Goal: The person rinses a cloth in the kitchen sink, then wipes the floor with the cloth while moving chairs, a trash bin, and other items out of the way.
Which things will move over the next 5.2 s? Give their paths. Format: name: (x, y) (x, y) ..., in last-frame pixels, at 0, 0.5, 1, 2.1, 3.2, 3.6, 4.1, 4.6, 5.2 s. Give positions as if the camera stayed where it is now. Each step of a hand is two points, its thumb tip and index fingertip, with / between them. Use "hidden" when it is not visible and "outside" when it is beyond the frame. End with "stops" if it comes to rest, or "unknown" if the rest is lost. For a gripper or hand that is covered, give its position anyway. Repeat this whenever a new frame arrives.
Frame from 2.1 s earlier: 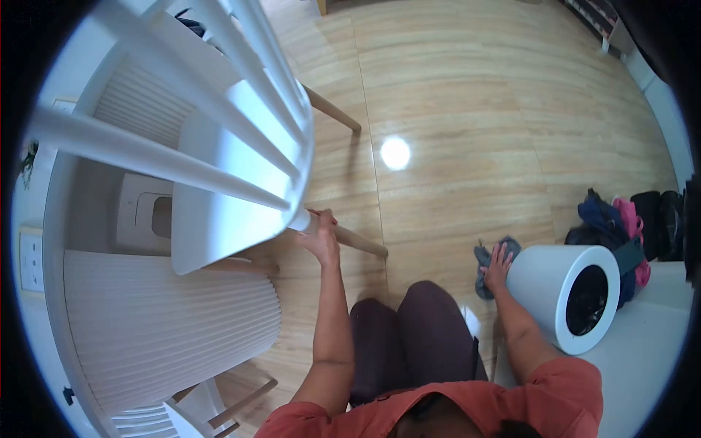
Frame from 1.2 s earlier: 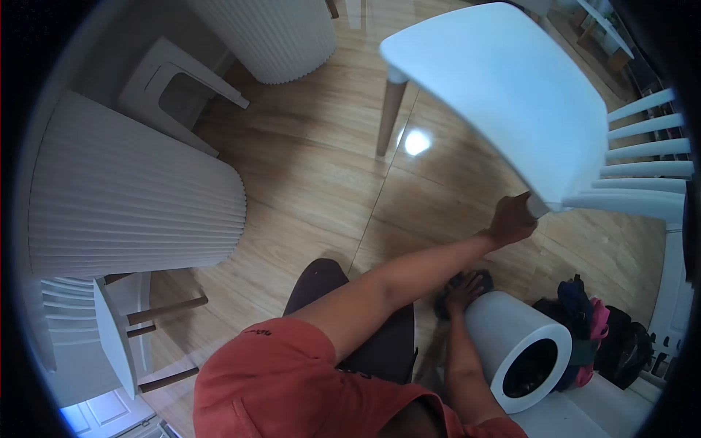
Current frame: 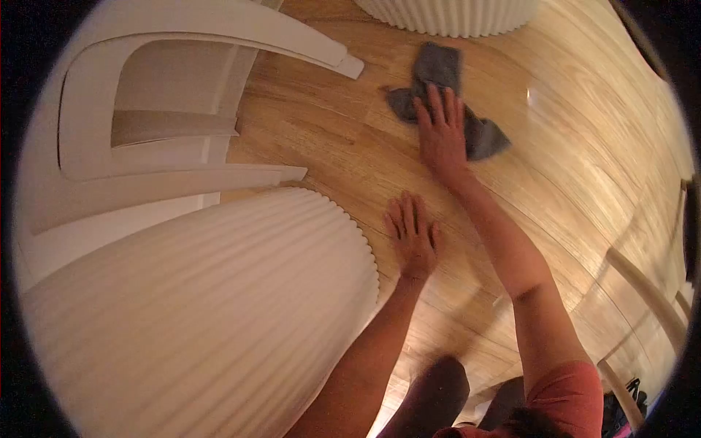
gray cloth: (445, 104) (338, 108) (291, 135) (413, 239) (567, 386) (565, 385) (565, 384) (549, 369) (551, 364)
white chair with wooden legs: (652, 301) (652, 301) (652, 301) (652, 301) hidden hidden (647, 376) (655, 338) (655, 338)
left hand: (434, 222)/(414, 197) (442, 235)/(416, 210) (440, 229)/(417, 201) (427, 347)/(420, 334) unknown
right hand: (421, 119)/(426, 92) (312, 118)/(306, 97) (280, 166)/(279, 157) (390, 270)/(395, 259) (553, 385)/(567, 382) (554, 381)/(568, 378) (554, 381)/(567, 378) (521, 376)/(546, 362) (520, 377)/(544, 356)

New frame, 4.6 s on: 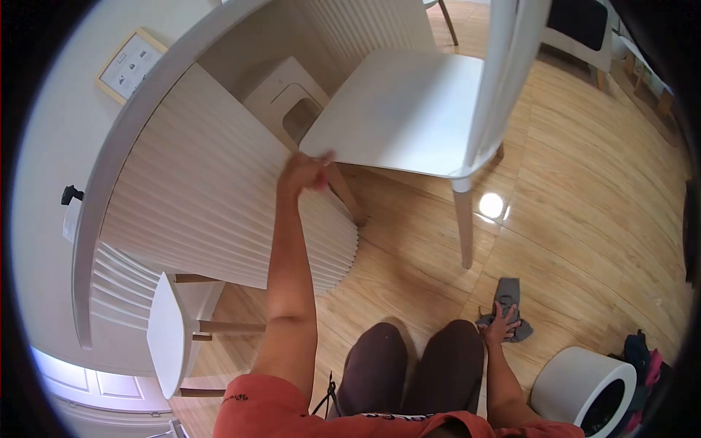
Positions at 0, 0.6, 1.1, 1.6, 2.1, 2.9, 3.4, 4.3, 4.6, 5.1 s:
gray cloth: (506, 312) (502, 301) (488, 302) (536, 362) (484, 429) (544, 409) (481, 400) (481, 257) (432, 250) (457, 316)
white round trash bin: (583, 394) (583, 394) (583, 394) (583, 394) (589, 391) (574, 284) (580, 391) (568, 391) stops
left hand: (330, 141)/(327, 154) (266, 97)/(254, 98) (284, 81)/(277, 74) (516, 278)/(528, 265) (563, 414)/(574, 414) (551, 330)/(569, 321) (566, 410)/(566, 414) (381, 353)/(402, 326) (379, 348)/(401, 324) (349, 359)/(353, 330)
right hand: (482, 329)/(499, 305) (480, 325)/(491, 293) (456, 316)/(468, 297) (512, 362)/(527, 359) (481, 419)/(494, 425) (545, 391)/(548, 404) (465, 388)/(481, 387) (470, 268)/(473, 256) (418, 259)/(425, 245) (440, 327)/(451, 316)

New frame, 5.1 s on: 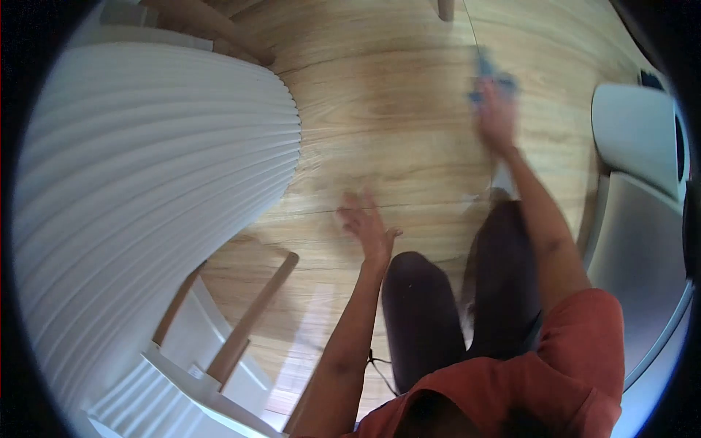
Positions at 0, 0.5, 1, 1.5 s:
gray cloth: (491, 82) (356, 133) (535, 167) (555, 221)
left hand: (400, 230)/(376, 189) (370, 257)/(348, 216) (371, 260)/(345, 216) (372, 254)/(345, 223)
right hand: (478, 107)/(483, 86) (347, 168)/(342, 142) (520, 187)/(525, 170) (533, 215)/(550, 208)

